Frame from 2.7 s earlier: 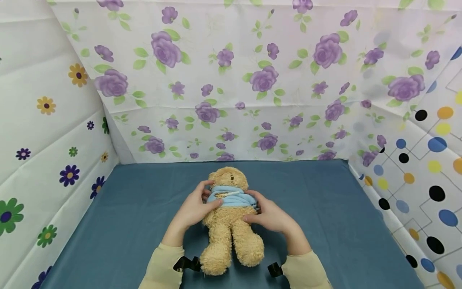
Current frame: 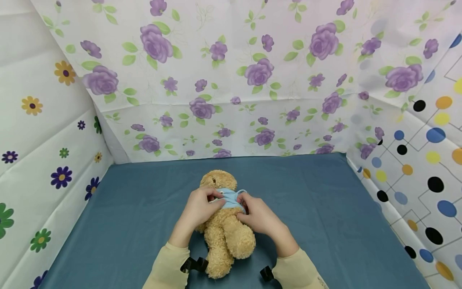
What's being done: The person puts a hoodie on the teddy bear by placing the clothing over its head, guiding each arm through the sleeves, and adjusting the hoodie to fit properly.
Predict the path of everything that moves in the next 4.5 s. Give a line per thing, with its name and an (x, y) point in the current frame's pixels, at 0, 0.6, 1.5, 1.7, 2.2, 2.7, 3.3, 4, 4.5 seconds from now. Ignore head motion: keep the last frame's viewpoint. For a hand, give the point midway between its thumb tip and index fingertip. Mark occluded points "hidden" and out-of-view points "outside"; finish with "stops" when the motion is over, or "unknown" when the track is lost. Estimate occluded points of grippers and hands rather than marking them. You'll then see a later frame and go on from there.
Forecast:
left hand: (221, 198) (222, 203) (225, 201) (226, 201) (229, 203) stops
right hand: (233, 207) (234, 206) (237, 200) (233, 203) (244, 198) (244, 202) (243, 210) (245, 200) (244, 207)

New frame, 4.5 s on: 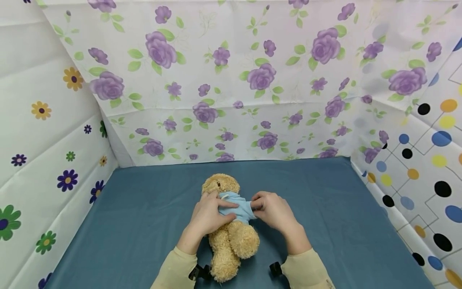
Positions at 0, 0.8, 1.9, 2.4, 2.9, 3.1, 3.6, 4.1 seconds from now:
left hand: (234, 209) (233, 208) (232, 208) (230, 207) (231, 208) (230, 208) (225, 208) (225, 209)
right hand: (247, 211) (248, 202) (249, 201) (249, 197) (251, 193) (254, 194) (254, 193) (249, 195)

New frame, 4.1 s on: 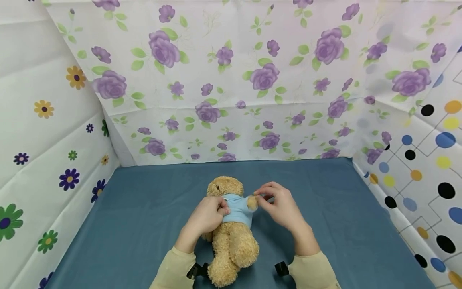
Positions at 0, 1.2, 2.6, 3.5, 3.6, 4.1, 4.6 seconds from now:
tan teddy bear: (230, 224) (231, 226) (230, 224) (241, 220) (242, 219) (242, 219) (235, 217)
left hand: (227, 209) (227, 211) (224, 198) (216, 210) (218, 209) (221, 213) (211, 205)
right hand: (252, 196) (249, 198) (245, 194) (234, 205) (235, 203) stops

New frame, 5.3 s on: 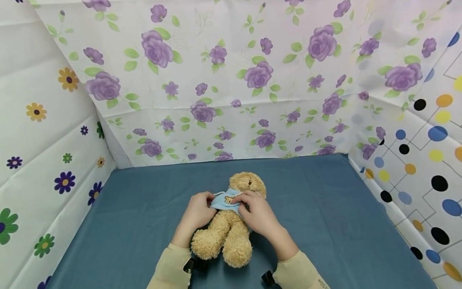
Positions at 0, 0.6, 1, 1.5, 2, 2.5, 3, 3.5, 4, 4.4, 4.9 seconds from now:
left hand: (214, 202) (211, 211) (212, 203) (214, 203) (214, 204) (213, 205) (212, 205) stops

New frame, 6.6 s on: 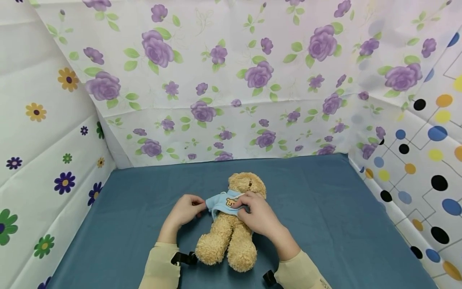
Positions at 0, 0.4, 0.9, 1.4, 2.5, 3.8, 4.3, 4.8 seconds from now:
light blue toy hoodie: (229, 203) (231, 203) (232, 204) (234, 205) (235, 208) (235, 211) stops
left hand: (205, 204) (210, 201) (214, 198) (215, 198) (211, 195) (209, 192) (210, 197) (204, 194)

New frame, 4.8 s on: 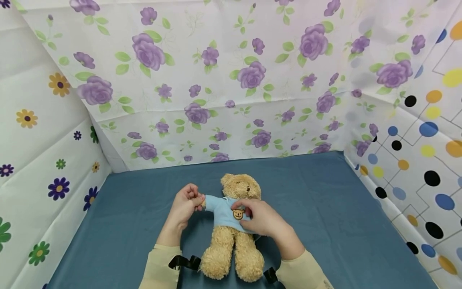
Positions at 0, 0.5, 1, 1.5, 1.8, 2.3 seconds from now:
tan teddy bear: (235, 222) (233, 218) (235, 213) (231, 209) (229, 206) hidden
light blue toy hoodie: (231, 214) (233, 208) (233, 205) (231, 201) (230, 197) hidden
left hand: (200, 195) (210, 208) (218, 217) (217, 210) (215, 202) unknown
right hand: (233, 213) (240, 216) (247, 214) (246, 215) (241, 209) unknown

